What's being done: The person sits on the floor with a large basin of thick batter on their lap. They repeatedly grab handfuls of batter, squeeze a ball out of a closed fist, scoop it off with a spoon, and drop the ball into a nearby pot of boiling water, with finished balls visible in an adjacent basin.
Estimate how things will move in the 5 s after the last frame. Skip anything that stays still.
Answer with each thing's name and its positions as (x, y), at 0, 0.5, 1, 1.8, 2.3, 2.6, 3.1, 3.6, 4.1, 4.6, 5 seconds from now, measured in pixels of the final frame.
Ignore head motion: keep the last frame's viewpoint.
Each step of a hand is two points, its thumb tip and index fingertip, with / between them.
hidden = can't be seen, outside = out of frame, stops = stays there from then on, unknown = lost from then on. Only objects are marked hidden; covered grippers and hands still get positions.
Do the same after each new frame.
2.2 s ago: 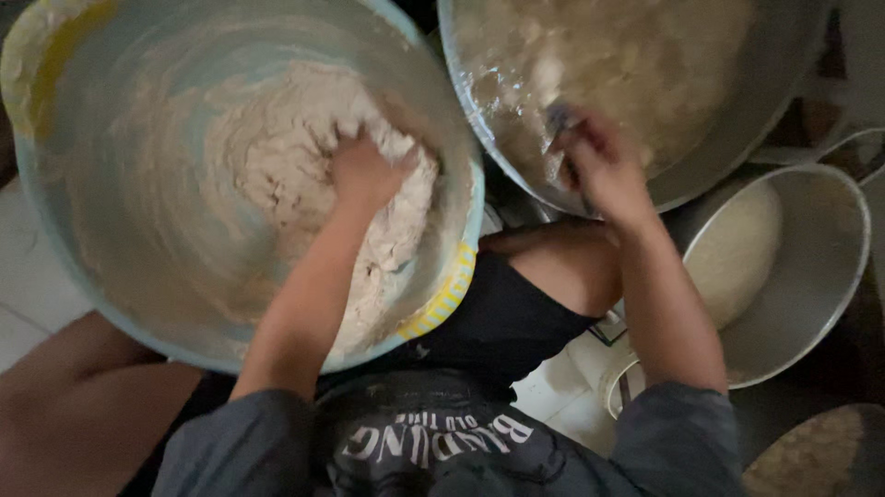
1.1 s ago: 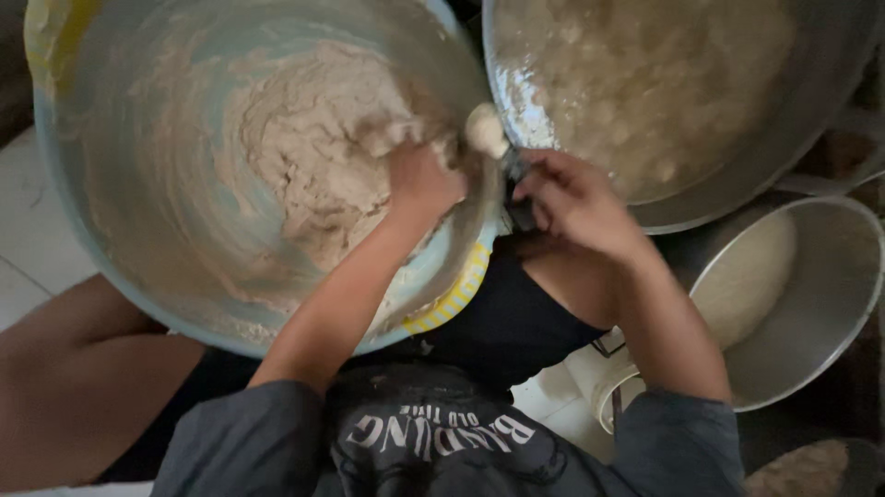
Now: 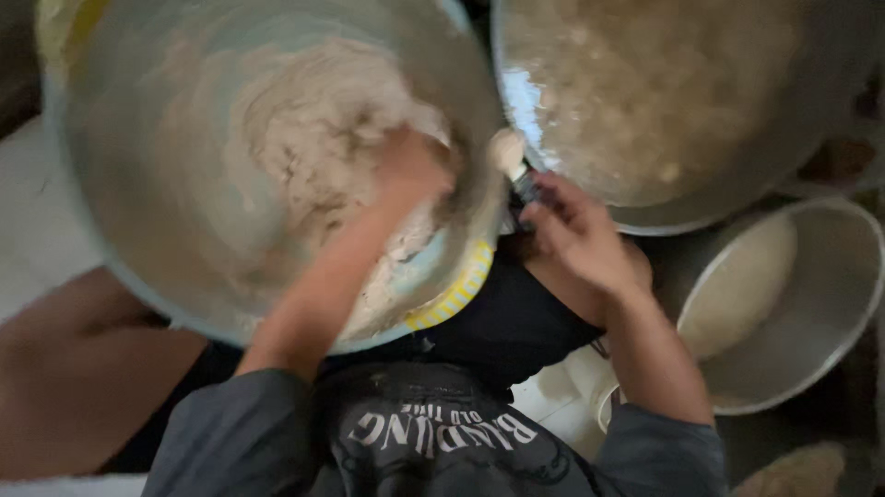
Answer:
small white spoon with black handle: (520, 177) (704, 142) (521, 210) (665, 178) (508, 224) (585, 185) (708, 152) (518, 222) (630, 200) (521, 221) (531, 208)
left hand: (433, 151)/(414, 137) (466, 154)/(424, 114) (498, 197)/(483, 186) (485, 183)/(469, 189) (478, 214)/(471, 202) (320, 192)/(301, 189) (458, 214)/(445, 206) (494, 208)/(486, 202) (469, 188)/(447, 176) (488, 208)/(477, 198) (449, 168)/(418, 156)
right hand: (541, 208)/(538, 176) (701, 172)/(715, 143) (536, 245)/(537, 212) (654, 211)/(663, 193) (523, 251)/(514, 222) (596, 216)/(593, 190) (695, 184)/(705, 168) (532, 254)/(531, 222) (624, 234)/(641, 201) (535, 254)/(542, 218) (546, 238)/(542, 207)

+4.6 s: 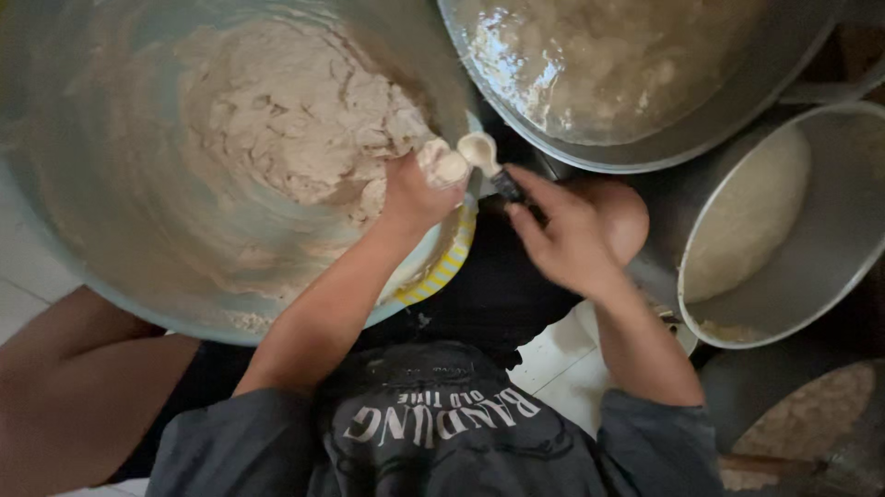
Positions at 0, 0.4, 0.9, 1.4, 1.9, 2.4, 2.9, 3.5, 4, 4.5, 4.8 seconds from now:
small white spoon with black handle: (498, 175) (509, 160) (604, 85) (485, 168) (638, 48) (558, 119) (472, 168) (658, 19) (507, 143) (536, 88) (633, 13)
lump of thick beige batter: (304, 115) (303, 117) (302, 116) (296, 120) (331, 125) (305, 117) (304, 119) (328, 123) (301, 111) stops
left hand: (464, 167)/(451, 158) (420, 130)/(386, 123) (453, 146)/(440, 142) (474, 159)/(460, 145) (283, 77)/(227, 83) (434, 131)/(428, 115) (450, 159)/(443, 141) (376, 140)/(351, 125) (462, 130)/(442, 124) (436, 136)/(410, 122) (442, 123)/(427, 134)
right hand: (518, 209)/(520, 168) (529, 190)/(521, 156) (612, 116)/(624, 86) (506, 196)/(498, 162) (633, 85)/(626, 62) (557, 169)/(554, 134) (490, 198)/(479, 159) (656, 55)/(681, 22) (538, 173)/(528, 140) (558, 128)/(551, 93) (637, 49)/(646, 11)

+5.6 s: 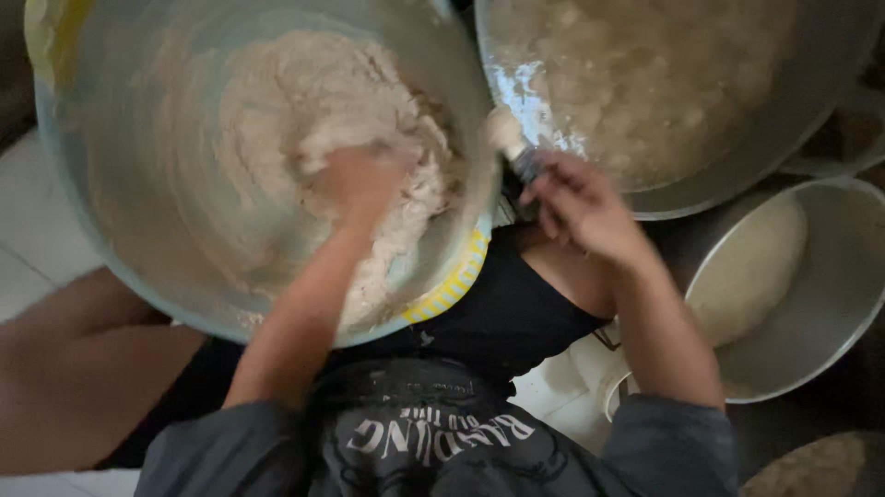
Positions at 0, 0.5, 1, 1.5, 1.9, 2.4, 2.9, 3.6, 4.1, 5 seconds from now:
small white spoon with black handle: (520, 156) (692, 44) (508, 191) (647, 117) (635, 139) (500, 195) (480, 149) (432, 142) (438, 142) (487, 195)
lump of thick beige batter: (346, 138) (336, 127) (344, 128) (349, 132) (343, 132) (343, 131) (317, 144) (319, 139) (351, 144) (339, 120)
left hand: (401, 163)/(374, 159) (440, 164)/(426, 153) (486, 178)/(476, 163) (454, 176)/(432, 161) (481, 169)/(465, 173) (445, 184)/(447, 163) (269, 110)/(234, 90) (344, 182)/(363, 183) (354, 156)/(387, 159) (466, 178)/(455, 164)
right hand: (549, 182)/(537, 159) (682, 78)/(700, 58) (526, 222)/(524, 185) (637, 155)/(644, 119) (639, 172)/(638, 147) (519, 217)/(509, 187) (500, 192)/(504, 163) (439, 176)/(446, 139) (449, 173)/(452, 138) (499, 226)/(500, 183)

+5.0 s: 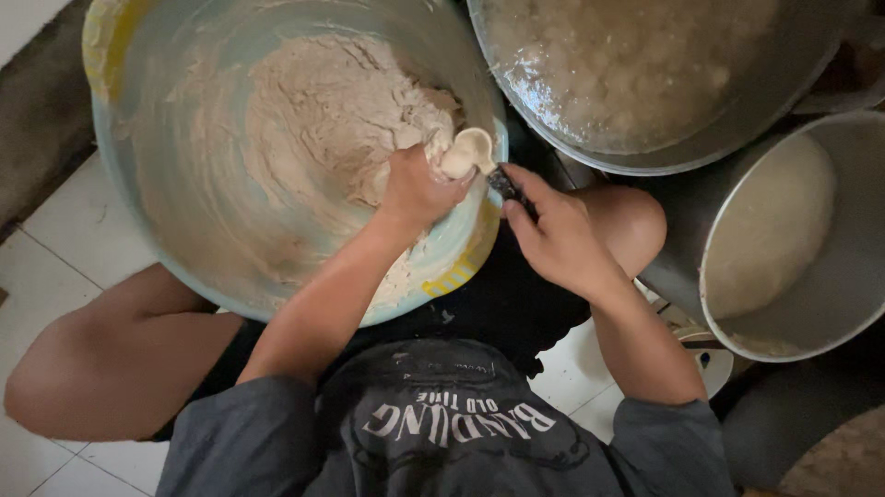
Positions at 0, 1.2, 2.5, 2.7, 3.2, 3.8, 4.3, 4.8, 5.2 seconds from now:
small white spoon with black handle: (494, 174) (705, 97) (539, 180) (508, 189) (660, 41) (654, 48) (499, 157) outside (548, 96)
lump of thick beige batter: (353, 120) (353, 126) (360, 135) (356, 139) (364, 146) (342, 134) (342, 139) (379, 169) (363, 147)
left hand: (475, 163)/(463, 150) (488, 162)/(477, 157) (494, 173)/(477, 174) (491, 182)/(481, 172) (400, 217)/(398, 204) (484, 122)/(463, 134) (468, 159)/(459, 145) (392, 133)/(365, 111) (466, 128)/(448, 129)
right hand: (508, 202)/(506, 162) (692, 145)/(698, 121) (567, 209)/(560, 175) (529, 215)/(519, 179) (657, 82)/(662, 44) (661, 89)/(658, 66) (523, 176)/(503, 161) (602, 21)/outside (590, 118)/(576, 95)

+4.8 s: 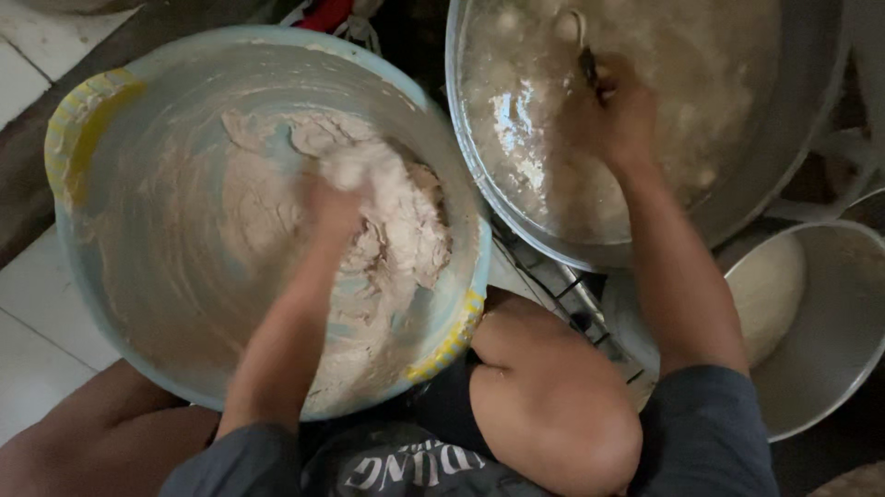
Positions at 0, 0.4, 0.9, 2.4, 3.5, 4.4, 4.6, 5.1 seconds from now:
small white spoon with black handle: (585, 57) (530, 163) (495, 176) (612, 49) (543, 102) (474, 216) (559, 118) (706, 50)
lump of thick beige batter: (359, 214) (341, 206) (341, 203) (355, 203) (341, 193) (334, 194) (351, 206) (361, 228)
left hand: (372, 178)/(345, 155) (447, 187)/(429, 188) (436, 201)/(418, 188) (372, 188)/(344, 186) (443, 196)/(412, 193) (442, 201)/(429, 185) (329, 147)/(290, 160) (430, 174)/(401, 145)
right hand: (583, 85)/(592, 62) (572, 188)/(558, 164) (534, 196)/(513, 174) (613, 75)/(626, 51) (561, 139)/(550, 109) (507, 233)/(490, 210) (583, 159)/(570, 138) (702, 75)/(697, 52)

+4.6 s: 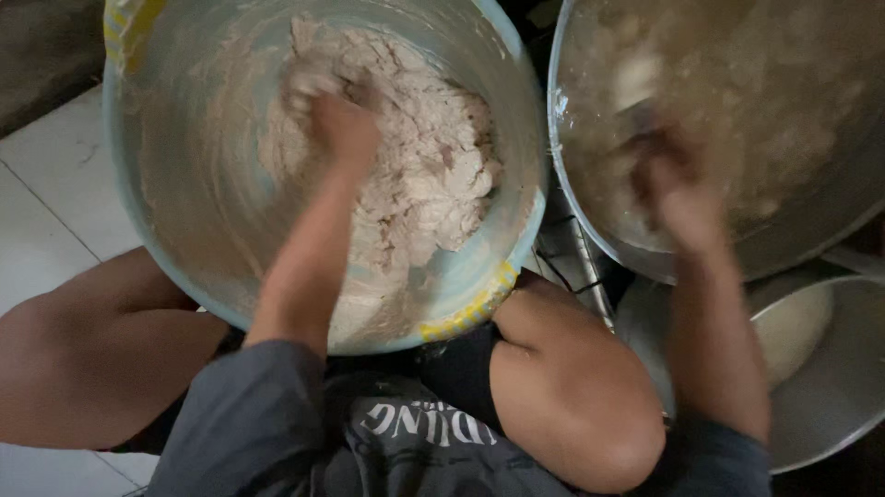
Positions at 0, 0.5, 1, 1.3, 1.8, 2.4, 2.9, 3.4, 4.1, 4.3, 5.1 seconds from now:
small white spoon with black handle: (639, 110) (804, 77) (747, 124) (725, 146) (543, 226) (733, 159) (562, 220) (621, 182) (814, 343) outside outside
lump of thick beige batter: (394, 152) (399, 177) (408, 152) (407, 143) (405, 152) (402, 151) (408, 154) (409, 147) (388, 135) (378, 111) (372, 61)
left hand: (388, 84)/(343, 88) (484, 138)/(460, 101) (405, 227)/(399, 225) (490, 194)/(484, 194) (513, 209)/(505, 192) (455, 180)/(439, 160) (527, 200)/(508, 192) (480, 198)/(451, 187) (396, 172)/(369, 159) (382, 156)/(364, 130) (375, 136)/(359, 112)
right hand: (651, 160)/(643, 134) (790, 103)/(793, 77) (740, 161)/(763, 135) (714, 184)/(725, 164) (562, 255)/(560, 222) (727, 188)/(748, 161) (581, 254)/(579, 218) (631, 215)/(630, 185) (780, 349)/(813, 352) (753, 496)/outside outside

